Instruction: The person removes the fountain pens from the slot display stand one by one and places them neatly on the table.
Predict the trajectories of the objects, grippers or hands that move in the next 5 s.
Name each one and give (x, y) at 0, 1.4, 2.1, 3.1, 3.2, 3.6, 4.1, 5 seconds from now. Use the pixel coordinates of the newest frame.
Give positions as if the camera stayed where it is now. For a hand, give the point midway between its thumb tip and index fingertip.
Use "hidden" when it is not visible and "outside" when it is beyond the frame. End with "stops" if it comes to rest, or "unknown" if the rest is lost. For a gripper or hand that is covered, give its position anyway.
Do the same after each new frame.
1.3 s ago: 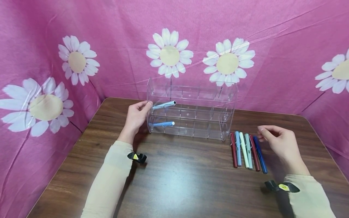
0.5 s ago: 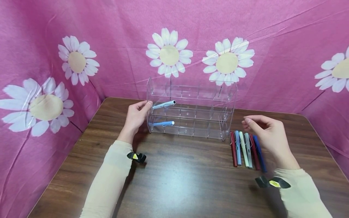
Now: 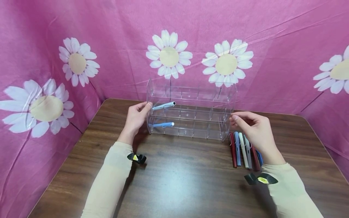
pale blue fountain pen: (164, 106) (164, 106) (164, 106) (164, 106) (164, 106) (164, 106) (166, 105) (175, 99)
right hand: (237, 117) (202, 109) (189, 105) (175, 103) (175, 103) (175, 103) (177, 101) (192, 93)

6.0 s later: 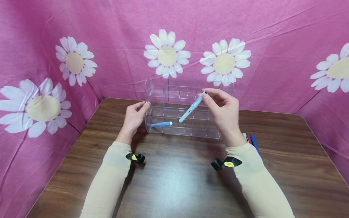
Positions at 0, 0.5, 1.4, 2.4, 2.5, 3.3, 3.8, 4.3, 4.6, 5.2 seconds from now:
pale blue fountain pen: (193, 107) (201, 112) (222, 122) (246, 136) (248, 138) (262, 144) (265, 151) (265, 156) (262, 155) (261, 156)
right hand: (207, 92) (215, 94) (235, 101) (254, 112) (256, 114) (268, 122) (268, 130) (265, 135) (265, 137) (265, 139)

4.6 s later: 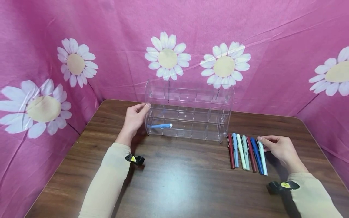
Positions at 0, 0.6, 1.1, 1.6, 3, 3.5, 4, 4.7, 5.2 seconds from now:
right hand: (265, 140) (265, 142) (266, 142) (268, 140) (243, 124) (230, 121) (218, 121) (203, 122) (194, 122)

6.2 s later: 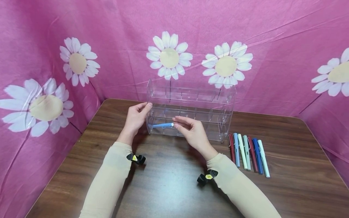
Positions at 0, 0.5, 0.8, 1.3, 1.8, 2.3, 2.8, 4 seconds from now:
sky blue fountain pen with white end: (163, 125) (163, 125) (163, 125) (167, 124) (175, 121) (184, 123) (193, 128) (219, 135)
right hand: (177, 123) (173, 125) (174, 124) (179, 121) (188, 114) (197, 111) (205, 111) (231, 114)

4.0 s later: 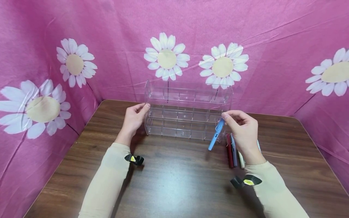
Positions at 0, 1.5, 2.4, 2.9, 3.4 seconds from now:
sky blue fountain pen with white end: (216, 134) (250, 143) (265, 149) (267, 155) (267, 156)
right hand: (228, 114) (257, 120) (270, 128) (270, 136) (272, 139)

